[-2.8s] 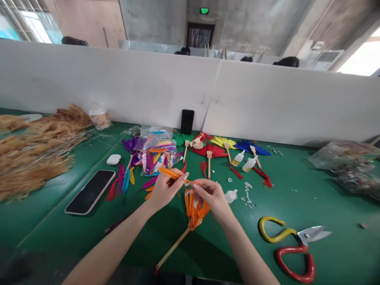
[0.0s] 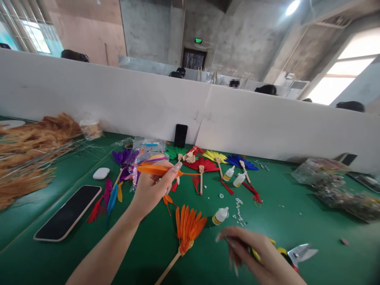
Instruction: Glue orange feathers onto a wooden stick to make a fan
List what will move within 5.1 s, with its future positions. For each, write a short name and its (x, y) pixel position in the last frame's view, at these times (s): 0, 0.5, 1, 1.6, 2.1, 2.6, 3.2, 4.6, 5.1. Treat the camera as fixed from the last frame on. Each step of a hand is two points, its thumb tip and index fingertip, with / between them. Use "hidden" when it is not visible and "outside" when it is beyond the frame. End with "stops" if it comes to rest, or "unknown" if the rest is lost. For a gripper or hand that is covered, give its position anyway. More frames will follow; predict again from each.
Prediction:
single orange feather: (160, 170) (210, 220) (201, 234) (219, 222) outside (225, 240) (209, 241) (201, 232) (201, 231)
left hand: (178, 167)/(175, 180) (220, 226)/(208, 240) (214, 248)/(195, 257) (198, 213)/(193, 218) (188, 202)/(185, 208) (180, 198)/(180, 197) (174, 225)/(180, 212) (184, 282)/(190, 243) (183, 284)/(189, 244)

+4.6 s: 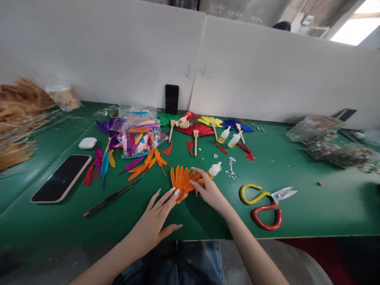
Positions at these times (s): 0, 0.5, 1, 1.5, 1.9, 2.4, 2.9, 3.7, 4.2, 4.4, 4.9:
left hand: (178, 223)/(181, 194) (178, 223)/(181, 195) (178, 224)/(181, 196) (178, 224)/(182, 196) (177, 222)/(181, 195) (177, 222)/(181, 195) (176, 221)/(182, 195) (158, 214)/(162, 193) (170, 225)/(178, 199) (172, 228)/(181, 200) (175, 231)/(183, 200)
right hand: (192, 181)/(191, 170) (192, 181)/(194, 170) (193, 182)/(192, 171) (193, 184)/(191, 175) (192, 185)/(190, 175) (194, 184)/(192, 174) (205, 180)/(200, 175) (207, 183)/(207, 191) (197, 177)/(197, 182) (196, 177)/(197, 184) (196, 176)/(199, 185)

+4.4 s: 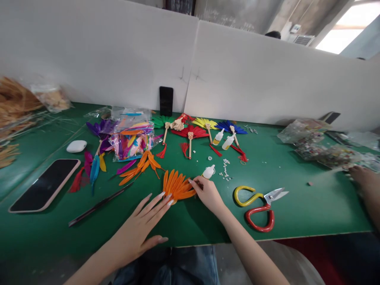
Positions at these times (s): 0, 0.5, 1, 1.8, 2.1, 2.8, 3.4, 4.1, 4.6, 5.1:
single orange feather: (186, 194) (186, 195) (186, 193) (185, 196) (185, 195) (178, 198) (175, 211) (176, 219) stops
left hand: (165, 235)/(174, 204) (168, 238)/(176, 204) (168, 239)/(176, 204) (164, 229)/(167, 196) unknown
right hand: (190, 181)/(191, 187) (190, 179)/(193, 188) (191, 182)/(198, 196) (190, 186)/(194, 197) (190, 187)/(195, 196) (187, 181)/(190, 190) (191, 187)/(193, 188) (189, 182)/(192, 186) (189, 181)/(192, 186) (194, 179)/(191, 178)

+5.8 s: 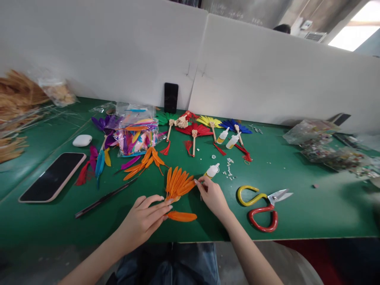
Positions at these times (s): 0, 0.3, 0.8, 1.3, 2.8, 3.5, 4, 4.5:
single orange feather: (180, 216) (180, 216) (198, 200) (197, 198) (191, 193) stops
left hand: (162, 213)/(174, 207) (161, 210)/(173, 203) (181, 200)/(184, 189) (164, 208)/(171, 190) (167, 217)/(175, 196) (167, 223)/(174, 195) stops
right hand: (197, 181)/(197, 186) (200, 186)/(201, 190) (199, 194)/(197, 197) (198, 194)/(198, 195) (191, 189)/(194, 177) stops

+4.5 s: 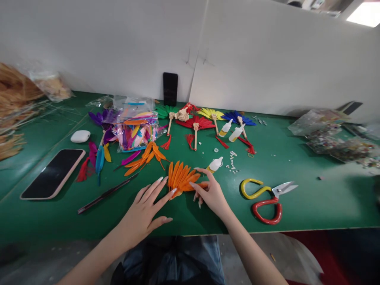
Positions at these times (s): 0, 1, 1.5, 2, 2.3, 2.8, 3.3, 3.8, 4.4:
left hand: (169, 217)/(175, 191) (169, 214)/(175, 188) (169, 214)/(175, 190) (163, 207)/(169, 184) (140, 185)/(166, 169) (134, 174)/(174, 168) (161, 228)/(191, 172) (209, 266)/(207, 189) (214, 258)/(210, 192)
right hand: (192, 183)/(195, 171) (192, 183)/(195, 171) (196, 180)/(199, 169) (214, 181)/(215, 174) (224, 191)/(222, 185) (199, 217)/(206, 184) (236, 163)/(199, 138) (236, 168)/(190, 140) (237, 167)/(194, 143)

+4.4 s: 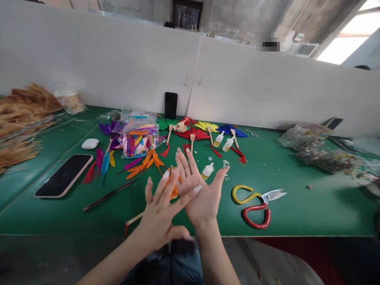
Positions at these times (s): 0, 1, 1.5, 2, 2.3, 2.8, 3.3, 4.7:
left hand: (200, 240)/(199, 187) (200, 247)/(189, 185) (205, 247)/(198, 190) (209, 252)/(201, 192) (211, 245)/(203, 188) (216, 242)/(202, 184) (210, 221)/(200, 171) (196, 225)/(203, 204)
right hand: (218, 166)/(187, 148) (220, 176)/(184, 157) (223, 174)/(189, 156) (228, 175)/(192, 155) (231, 178)/(192, 154) (222, 176)/(189, 157) (227, 184)/(190, 159) (227, 173)/(200, 155)

